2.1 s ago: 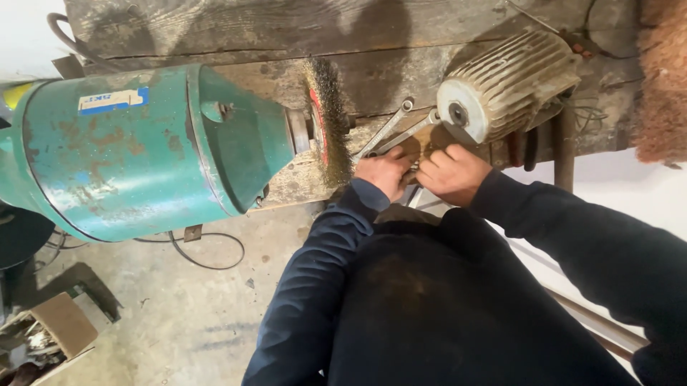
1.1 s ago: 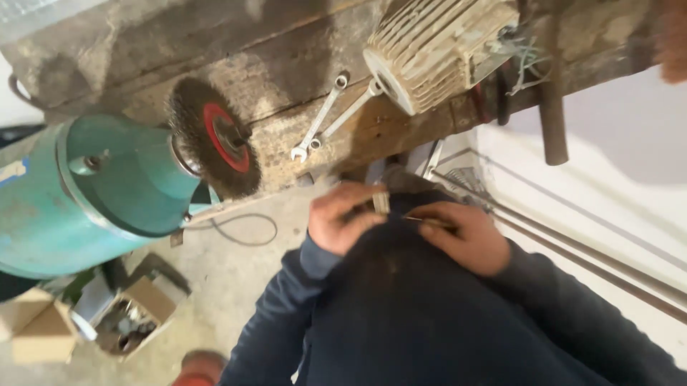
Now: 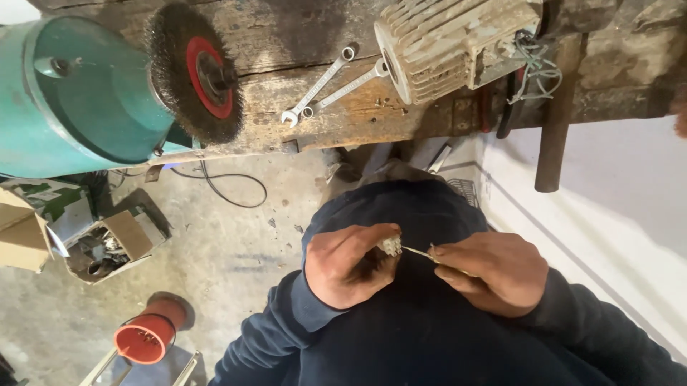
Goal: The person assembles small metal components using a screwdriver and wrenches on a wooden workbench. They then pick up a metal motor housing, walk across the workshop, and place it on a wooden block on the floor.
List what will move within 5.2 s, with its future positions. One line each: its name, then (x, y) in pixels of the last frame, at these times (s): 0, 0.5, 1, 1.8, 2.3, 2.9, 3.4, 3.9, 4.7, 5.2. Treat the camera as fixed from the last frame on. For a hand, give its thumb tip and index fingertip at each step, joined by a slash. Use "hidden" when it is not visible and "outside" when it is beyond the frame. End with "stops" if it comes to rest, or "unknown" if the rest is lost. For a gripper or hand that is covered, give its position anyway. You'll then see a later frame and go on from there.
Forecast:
small white terminal block: (391, 246) (384, 239) (352, 153) hidden hidden hidden hidden hidden hidden hidden
small yellow-handled screwdriver: (438, 259) (414, 244) (362, 157) hidden hidden hidden hidden hidden hidden hidden
left hand: (392, 251)/(394, 227) (382, 244)/(385, 219) (350, 162)/(351, 138) (347, 142)/(350, 123) (347, 143)/(350, 128) (353, 143)/(356, 135) (349, 138)/(354, 131) (353, 136)/(351, 132) (355, 141)/(357, 132) (356, 140)/(349, 113)
right hand: (438, 274)/(437, 253) (427, 255)/(423, 244) (368, 169)/(371, 156) (366, 137)/(373, 132) (362, 141)/(364, 135) (360, 145)/(312, 98) (351, 141)/(369, 130) (356, 136)/(383, 137) (349, 158)/(370, 131) (361, 136)/(361, 128)

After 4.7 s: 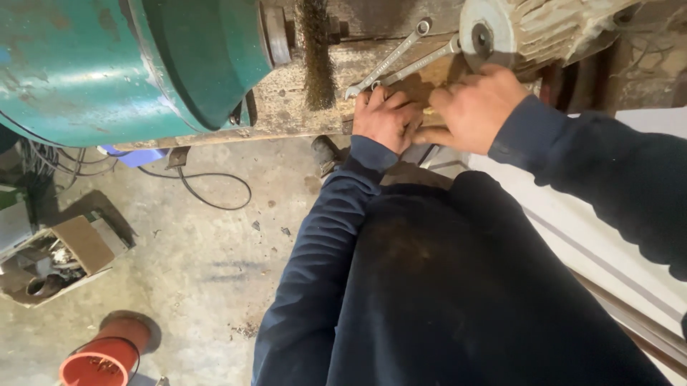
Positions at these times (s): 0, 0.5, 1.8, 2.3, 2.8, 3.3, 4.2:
left hand: (416, 121)/(420, 111) (424, 118)/(418, 90) (420, 119)/(414, 103) (422, 117)/(417, 105) (424, 117)/(417, 104) (416, 121)/(418, 107) (416, 121)/(422, 111)
right hand: (427, 135)/(451, 107) (446, 110)/(445, 102) (435, 113)/(433, 110) (432, 113)/(432, 96) (432, 108)/(434, 102) (427, 118)/(451, 100) (438, 126)/(458, 107)

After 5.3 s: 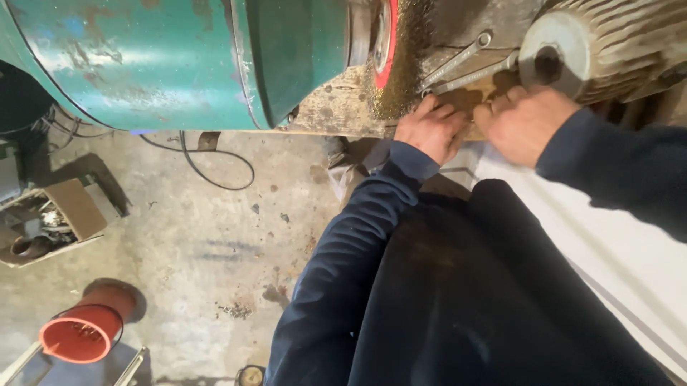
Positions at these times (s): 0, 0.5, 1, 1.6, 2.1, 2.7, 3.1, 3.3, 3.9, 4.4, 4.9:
small yellow-handled screwdriver: hidden hidden hidden hidden (571, 215) (562, 213) (558, 220) (554, 226) (544, 235) (555, 241) (537, 247)
left hand: (460, 134)/(464, 120) (466, 129)/(465, 120) (462, 133)/(463, 123) (465, 133)/(469, 111) (492, 183)/(498, 147) (575, 249)/(601, 230) (570, 250)/(601, 231) (565, 251)/(588, 233) (552, 261)/(569, 248) (556, 273)/(569, 258) (561, 271)/(577, 257)
right hand: (497, 130)/(502, 119) (505, 130)/(515, 124) (499, 135)/(496, 126) (502, 138)/(495, 129) (577, 217)/(573, 201) (538, 226)/(528, 218) (537, 221)/(536, 216) (543, 228)/(537, 222) (518, 237)/(515, 235) (529, 255)/(516, 243) (520, 249)/(511, 243)

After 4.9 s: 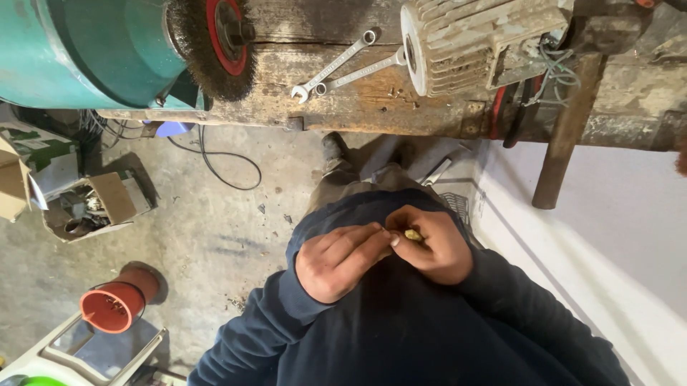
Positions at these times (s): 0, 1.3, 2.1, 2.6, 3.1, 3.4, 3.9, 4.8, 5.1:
small white terminal block: hidden hidden hidden hidden (393, 248) (392, 248) hidden hidden outside
small yellow-handled screwdriver: (412, 235) (418, 228) (411, 226) (420, 235) (448, 228) (444, 232) hidden hidden (143, 379)
left hand: (389, 249)/(386, 232) (391, 246)/(388, 235) (397, 246)/(389, 228) (402, 259)/(397, 226) (399, 267)/(396, 233) (400, 267)/(396, 235) (404, 261)/(398, 229) outside outside
right hand: (392, 235)/(390, 230) (400, 231)/(395, 230) (394, 231)/(393, 236) (399, 248)/(407, 244) (425, 246)/(421, 231) (424, 240)/(411, 222) (396, 245)/(395, 237) (248, 299)/(268, 291) outside/(148, 367)

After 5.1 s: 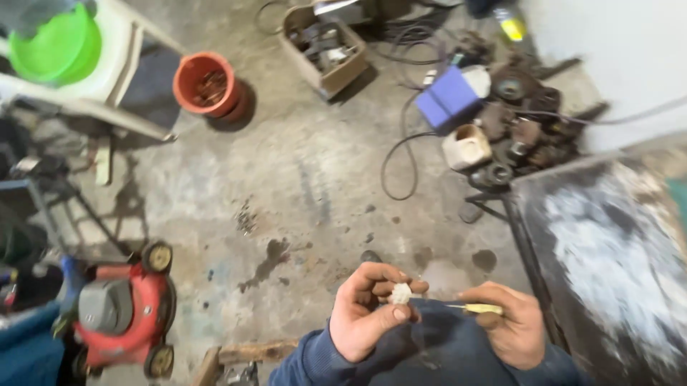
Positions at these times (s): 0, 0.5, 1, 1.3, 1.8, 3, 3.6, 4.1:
small white terminal block: (400, 293) (263, 122) outside outside outside hidden hidden hidden
small yellow-handled screwdriver: (478, 308) (281, 104) hidden hidden hidden hidden hidden hidden
left hand: (404, 311)/(402, 279) (268, 132)/(259, 111) outside outside outside outside outside outside
right hand: (478, 318)/(465, 294) (281, 118)/(283, 105) outside outside outside outside outside outside

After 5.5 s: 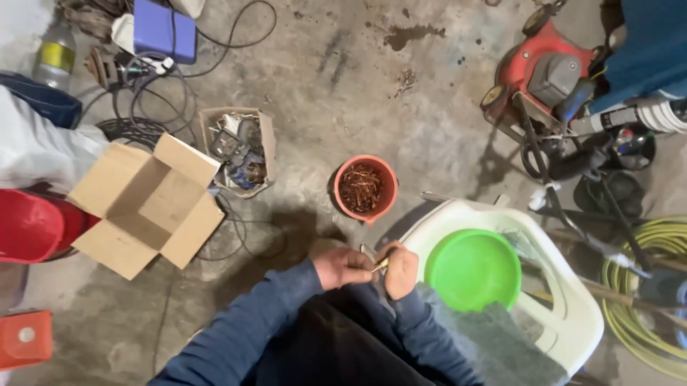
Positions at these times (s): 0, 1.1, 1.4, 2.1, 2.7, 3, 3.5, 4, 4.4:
small yellow-handled screwdriver: (381, 265) outside outside outside outside outside outside stops
left hand: (370, 278)/(372, 279) outside outside outside outside outside outside outside outside
right hand: (396, 247)/(380, 257) outside outside outside outside outside outside outside outside

